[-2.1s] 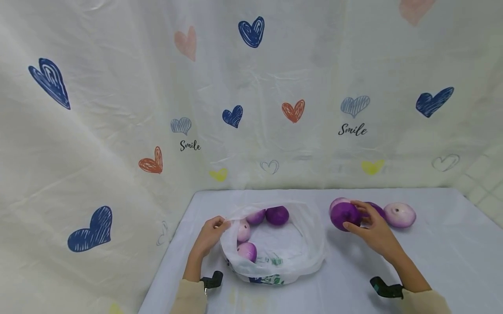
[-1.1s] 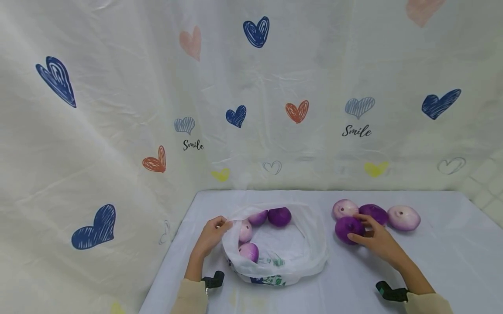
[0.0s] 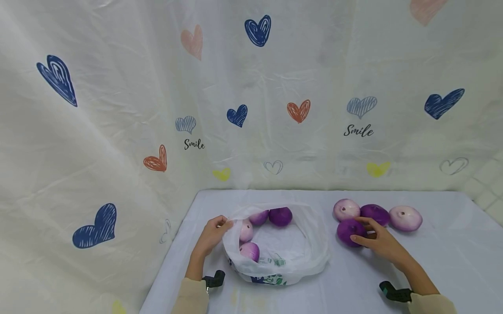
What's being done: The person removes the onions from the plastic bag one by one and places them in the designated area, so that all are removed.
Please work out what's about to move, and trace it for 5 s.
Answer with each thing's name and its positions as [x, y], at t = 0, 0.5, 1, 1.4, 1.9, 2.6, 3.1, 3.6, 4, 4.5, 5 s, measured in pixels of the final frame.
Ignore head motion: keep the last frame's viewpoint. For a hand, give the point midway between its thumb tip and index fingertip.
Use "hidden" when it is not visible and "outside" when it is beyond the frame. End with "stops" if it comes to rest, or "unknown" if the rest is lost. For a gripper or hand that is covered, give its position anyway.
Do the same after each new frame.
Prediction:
pale pink-purple onion: [249, 253] [249, 253] [249, 253] [249, 253] [249, 253] [249, 253] [249, 252] [251, 250] [260, 245] [272, 236] [286, 229]
right hand: [362, 229] [362, 230] [362, 229] [364, 221] [308, 235] [259, 247] [253, 251] [258, 250] [269, 242] [280, 234] [296, 227]

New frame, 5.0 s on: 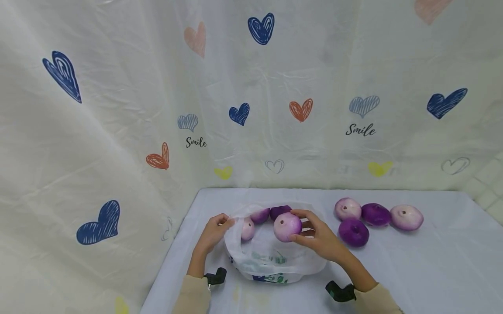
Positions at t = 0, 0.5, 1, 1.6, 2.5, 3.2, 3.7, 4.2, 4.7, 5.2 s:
pale pink-purple onion: [288, 228] [307, 225] [328, 220] [348, 217] [378, 217] [385, 225] [386, 230] stops
right hand: [298, 226] [317, 224] [340, 220] [362, 215] [391, 215] [398, 222] [399, 227] stops

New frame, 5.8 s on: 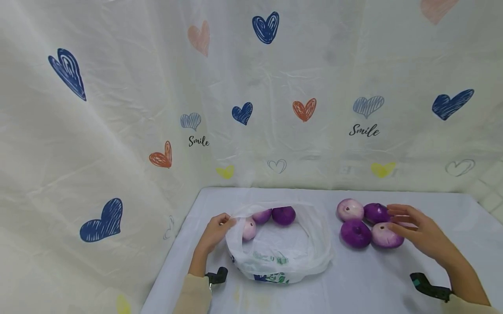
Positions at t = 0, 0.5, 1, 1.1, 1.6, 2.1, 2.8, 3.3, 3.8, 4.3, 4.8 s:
dark purple onion: [284, 215] [284, 215] [284, 215] [284, 215] [284, 215] [281, 214] [281, 216] [285, 220] [299, 219] [323, 218] [349, 217]
right hand: [394, 217] [341, 226] [302, 227] [299, 225] [291, 216] [290, 216] [289, 217] [292, 221] [307, 220] [334, 220] [360, 220]

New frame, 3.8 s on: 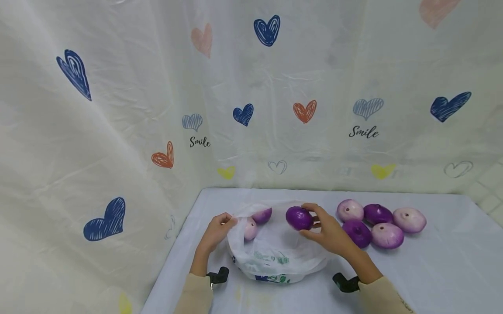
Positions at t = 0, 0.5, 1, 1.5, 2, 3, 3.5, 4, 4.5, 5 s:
dark purple onion: [299, 219] [324, 218] [349, 217] [371, 214] [394, 215] [431, 224] [446, 233] [439, 243] [427, 243] [421, 241]
right hand: [307, 220] [334, 220] [360, 220] [383, 216] [404, 217] [443, 222] [458, 229] [448, 240] [437, 241] [431, 239]

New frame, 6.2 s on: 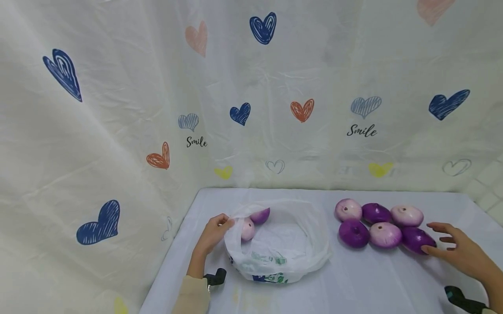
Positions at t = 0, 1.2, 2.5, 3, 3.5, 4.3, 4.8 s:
pale pink-purple onion: [247, 229] [247, 229] [250, 228] [251, 228] [255, 231] [273, 233] [294, 231]
right hand: [433, 234] [295, 236] [253, 228] [254, 229] [259, 231] [278, 234] [300, 232]

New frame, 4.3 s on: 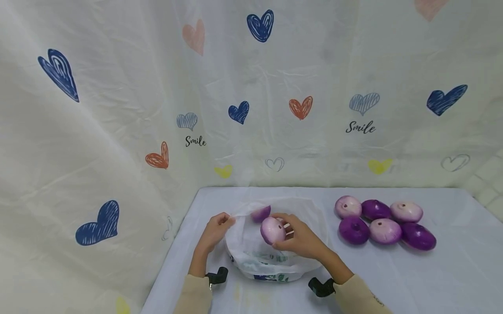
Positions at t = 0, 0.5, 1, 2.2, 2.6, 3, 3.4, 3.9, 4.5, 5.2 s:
pale pink-purple onion: [273, 231] [294, 229] [314, 228] [358, 238] [359, 245] [360, 253] stops
right hand: [278, 232] [300, 230] [321, 229] [367, 237] [369, 245] [369, 252] [369, 254] [369, 254] [369, 254] [373, 247]

